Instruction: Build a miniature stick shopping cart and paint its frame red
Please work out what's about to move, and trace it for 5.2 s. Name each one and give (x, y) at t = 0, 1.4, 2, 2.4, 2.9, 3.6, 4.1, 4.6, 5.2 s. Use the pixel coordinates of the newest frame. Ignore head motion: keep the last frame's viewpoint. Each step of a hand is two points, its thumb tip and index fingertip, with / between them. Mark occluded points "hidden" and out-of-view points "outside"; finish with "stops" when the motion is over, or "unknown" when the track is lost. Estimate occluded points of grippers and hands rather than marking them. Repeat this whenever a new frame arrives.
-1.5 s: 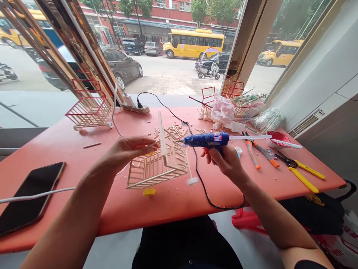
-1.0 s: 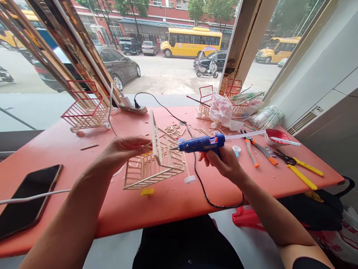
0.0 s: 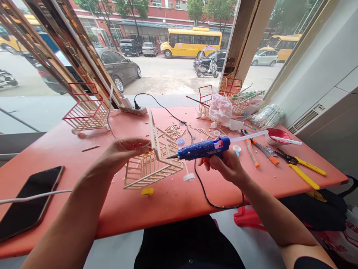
unpainted stick shopping cart with yellow wheels: (154, 161) (155, 162) (155, 161) (156, 150) (159, 153) (162, 155) (162, 155) (163, 155) (165, 156)
blue hot glue gun: (206, 149) (205, 147) (204, 147) (208, 141) (205, 142) (200, 150) (200, 152) (208, 143) (208, 141)
left hand: (151, 151)/(151, 144) (154, 149)/(153, 144) (153, 149)/(152, 145) (150, 141)/(148, 138) (150, 139)/(147, 134) (157, 141)/(153, 139) (155, 142)/(152, 139) (155, 142)/(150, 134) (154, 144)/(153, 130)
right hand: (210, 157)/(203, 167) (207, 154)/(203, 165) (206, 154)/(205, 165) (208, 150)/(202, 159) (204, 149)/(201, 156) (200, 156)/(202, 162) (200, 156)/(203, 162) (205, 151)/(207, 157) (205, 148)/(209, 157)

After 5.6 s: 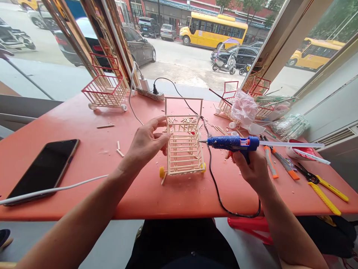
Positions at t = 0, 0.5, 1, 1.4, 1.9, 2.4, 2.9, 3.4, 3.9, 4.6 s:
unpainted stick shopping cart with yellow wheels: (184, 146) (185, 147) (185, 147) (185, 148) (186, 148) (186, 148) (186, 147) (181, 140) (181, 139) (186, 140)
blue hot glue gun: (235, 144) (235, 145) (237, 142) (233, 138) (228, 139) (229, 139) (228, 139) (228, 140) (229, 139) (233, 138)
left hand: (173, 135)/(171, 118) (177, 132)/(174, 124) (174, 130)/(173, 127) (170, 129)/(168, 130) (169, 129)/(168, 133) (169, 129)/(168, 132) (170, 127)/(167, 130) (164, 123)/(163, 126) (163, 121)/(161, 124) (167, 124)/(167, 123)
right hand: (232, 151)/(230, 160) (231, 151)/(230, 160) (235, 150)/(232, 158) (231, 143)/(231, 153) (227, 145)/(227, 154) (227, 144)/(227, 154) (226, 144)/(227, 154) (225, 145)/(225, 153) (227, 144)/(227, 154) (230, 142)/(230, 153)

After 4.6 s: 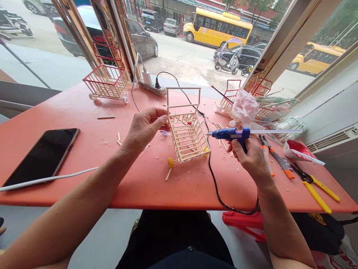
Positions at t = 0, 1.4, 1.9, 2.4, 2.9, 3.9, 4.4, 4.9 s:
blue hot glue gun: (234, 134) (245, 131) stops
right hand: (231, 138)/(230, 149) (241, 136)/(236, 144) (236, 137)/(232, 144) (236, 137)/(231, 145) (237, 136)/(234, 143) stops

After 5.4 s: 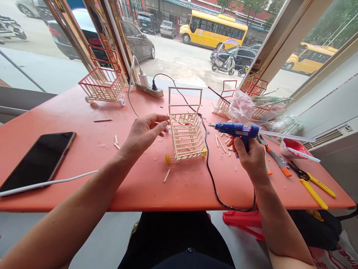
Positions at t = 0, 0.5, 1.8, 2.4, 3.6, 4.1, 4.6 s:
blue hot glue gun: (239, 131) (239, 131) (239, 131) (239, 131) (244, 130) (297, 141) (286, 165)
left hand: (169, 123)/(170, 120) (168, 123)/(170, 120) (172, 124)/(172, 122) (172, 125)/(172, 122) (176, 125)/(172, 122) (174, 128)/(171, 122) (175, 129)/(171, 124)
right hand: (233, 136)/(232, 144) (233, 136)/(232, 144) (232, 137)/(231, 145) (233, 137)/(233, 146) (237, 134)/(234, 141) (292, 142)/(277, 148) (286, 157)/(281, 169)

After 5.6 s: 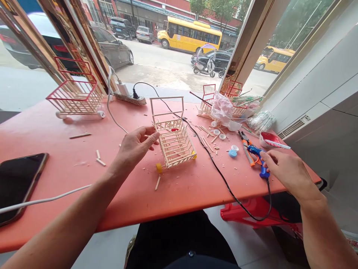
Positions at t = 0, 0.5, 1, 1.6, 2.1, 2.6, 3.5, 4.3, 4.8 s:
unpainted stick shopping cart with yellow wheels: (175, 140) (175, 142) (172, 148) (175, 146) (173, 149) (172, 149) (184, 151) (183, 145) (177, 147)
left hand: (163, 133)/(160, 131) (162, 132)/(160, 130) (167, 136)/(163, 130) (170, 137)/(165, 129) (168, 141)/(163, 130) (162, 140)/(161, 139) (162, 134)/(160, 129) (165, 136)/(161, 130) (164, 139)/(158, 129)
right hand: (259, 153)/(265, 163) (193, 158)/(192, 153) (188, 174)/(185, 169) (188, 176)/(182, 168) (197, 158)/(193, 157) (194, 148)/(192, 138) (210, 147)/(209, 149) (205, 151)/(206, 151) (258, 139)/(256, 136)

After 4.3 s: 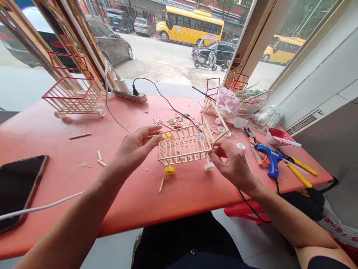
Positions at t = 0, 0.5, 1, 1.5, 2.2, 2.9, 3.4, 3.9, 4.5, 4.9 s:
unpainted stick shopping cart with yellow wheels: (187, 145) (180, 147) (177, 148) (175, 147) (174, 148) (175, 148) (178, 147) stops
white paintbrush: (288, 142) (287, 143) (287, 143) (289, 135) (291, 139) (299, 138) (284, 108) (247, 79) (236, 85) (241, 84)
right hand: (211, 152)/(212, 151) (269, 138)/(266, 134) (289, 147)/(293, 144) (290, 134)/(287, 133) (294, 137)/(291, 137) (301, 136)/(298, 137) (305, 101)/(287, 111) (256, 52)/(242, 73) (240, 62)/(235, 69) (248, 58)/(238, 71)

